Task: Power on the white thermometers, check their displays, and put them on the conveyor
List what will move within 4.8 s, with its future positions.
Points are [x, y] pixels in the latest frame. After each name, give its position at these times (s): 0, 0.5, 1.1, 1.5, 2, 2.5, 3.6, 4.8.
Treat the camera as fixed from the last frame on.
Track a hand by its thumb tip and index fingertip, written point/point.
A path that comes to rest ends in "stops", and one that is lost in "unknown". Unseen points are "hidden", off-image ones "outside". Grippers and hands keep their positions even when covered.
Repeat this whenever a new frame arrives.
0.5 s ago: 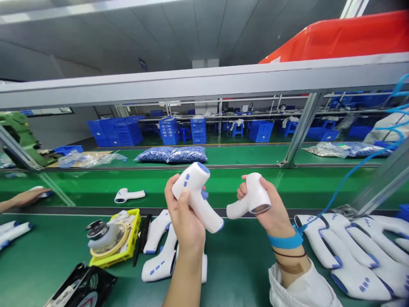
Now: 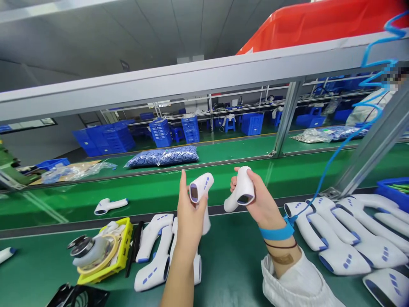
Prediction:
white and blue thermometer: [202, 194] [205, 196] [73, 208] stops
white and blue thermometer: [240, 190] [230, 191] [226, 200] [226, 202] [224, 201] [221, 200] [162, 203] [191, 203]
white and blue thermometer: [197, 269] [197, 269] [197, 269] [197, 269] [197, 269] [197, 269] [197, 269] [245, 195]
left hand: [205, 190]/[186, 172] [205, 188]/[197, 183] [239, 209]/[223, 178] [240, 211]/[225, 180] [239, 208]/[218, 180] [234, 201]/[214, 180] [148, 197]/[149, 189] [177, 189]/[179, 181]
right hand: [247, 168]/[238, 169] [239, 173]/[235, 171] [236, 184]/[229, 174] [234, 185]/[227, 177] [233, 190]/[226, 177] [229, 196]/[224, 176] [192, 221]/[194, 221] [252, 169]/[247, 174]

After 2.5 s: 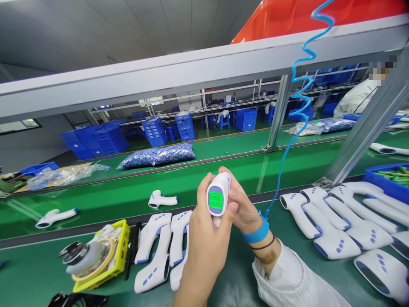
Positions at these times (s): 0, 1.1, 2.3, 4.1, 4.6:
white and blue thermometer: [218, 196] [143, 208] [185, 200] [174, 196] [175, 192]
white and blue thermometer: [177, 275] [177, 275] [242, 189] [237, 221] [237, 221]
left hand: [231, 196]/[211, 176] [143, 197]/[143, 189] [173, 187]/[175, 179] unknown
right hand: [226, 191]/[221, 172] [189, 218]/[192, 218] [248, 163]/[244, 168] [204, 211]/[192, 213] [198, 209]/[195, 202]

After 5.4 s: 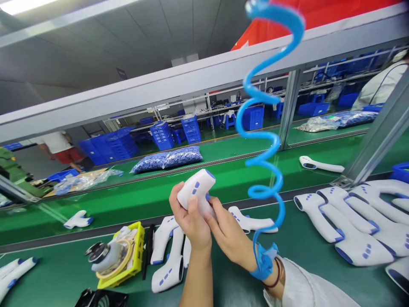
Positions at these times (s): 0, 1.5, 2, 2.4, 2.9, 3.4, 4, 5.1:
white and blue thermometer: [199, 193] [209, 189] stops
white and blue thermometer: [320, 165] [266, 170] [214, 193] [233, 197] [193, 203] [183, 204] [188, 198] [199, 191]
left hand: [191, 194]/[182, 186] [231, 196]/[229, 190] [221, 190]/[202, 178] [241, 200]/[221, 180] [184, 194]/[191, 186] [166, 200]/[158, 194] [182, 200]/[174, 191] [186, 193]/[165, 179]
right hand: [205, 214]/[201, 205] [264, 166]/[263, 165] [235, 184]/[229, 173] [241, 178]/[234, 174] [204, 240]/[189, 229] [209, 217]/[213, 212] [203, 219]/[198, 212] [209, 198]/[204, 203]

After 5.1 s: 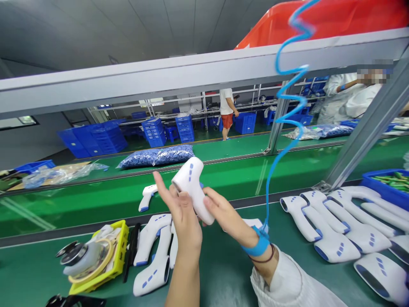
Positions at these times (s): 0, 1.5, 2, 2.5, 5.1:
white and blue thermometer: [253, 224] [233, 198] [234, 201] [235, 204] [172, 199]
white and blue thermometer: [193, 188] [123, 195] stops
left hand: [179, 190]/[157, 175] [240, 209]/[222, 177] unknown
right hand: [202, 197]/[196, 202] [242, 179]/[226, 169] unknown

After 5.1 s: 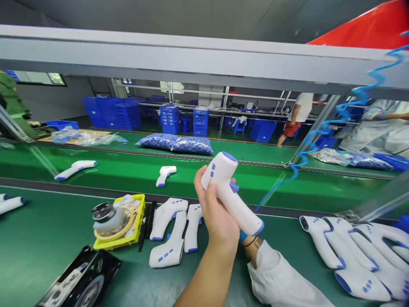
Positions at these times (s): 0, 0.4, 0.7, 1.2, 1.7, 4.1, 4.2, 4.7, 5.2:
white and blue thermometer: [229, 191] [226, 191] [233, 193] [242, 186] [220, 195] [200, 180] [204, 181] [231, 180] [217, 191]
white and blue thermometer: [193, 225] [226, 208] [265, 187] [268, 188] [246, 217] [249, 226] stops
white and blue thermometer: [166, 216] [166, 216] [166, 216] [166, 216] [166, 216] [178, 202] [225, 172] [277, 180] [234, 225]
left hand: [211, 178]/[202, 168] [207, 176]/[200, 167] [217, 179]/[209, 169] [253, 187]/[227, 160] [221, 182]/[215, 177] [184, 172]/[177, 166] [190, 172]/[183, 166] [237, 185]/[224, 164] [219, 180]/[211, 173]

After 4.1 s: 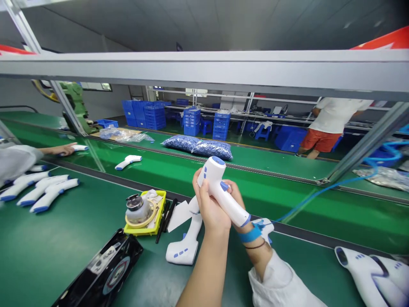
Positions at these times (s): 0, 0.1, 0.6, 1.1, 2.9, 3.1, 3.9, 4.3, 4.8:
white and blue thermometer: [221, 188] [225, 190] [253, 193] [235, 201] [172, 198] [177, 200] [213, 198] [249, 194] [255, 205]
white and blue thermometer: [195, 205] [246, 183] [310, 202] [253, 241] [248, 243] stops
white and blue thermometer: [185, 245] [185, 245] [185, 245] [185, 245] [190, 248] [186, 246] [292, 199] [312, 200] [296, 209]
left hand: [206, 179]/[200, 171] [212, 179]/[205, 172] [259, 199]/[247, 175] [238, 190]/[231, 182] [163, 195]/[175, 188] [171, 191]/[181, 188] [213, 190]/[204, 182] [260, 202]/[247, 178] [257, 194]/[247, 190]
right hand: [228, 186]/[226, 180] [256, 186]/[258, 181] [331, 200]/[333, 190] [256, 219]/[254, 217] [192, 230]/[186, 217] [192, 246]/[180, 241] [312, 207]/[286, 199] [331, 195]/[313, 188] [318, 198]/[314, 197]

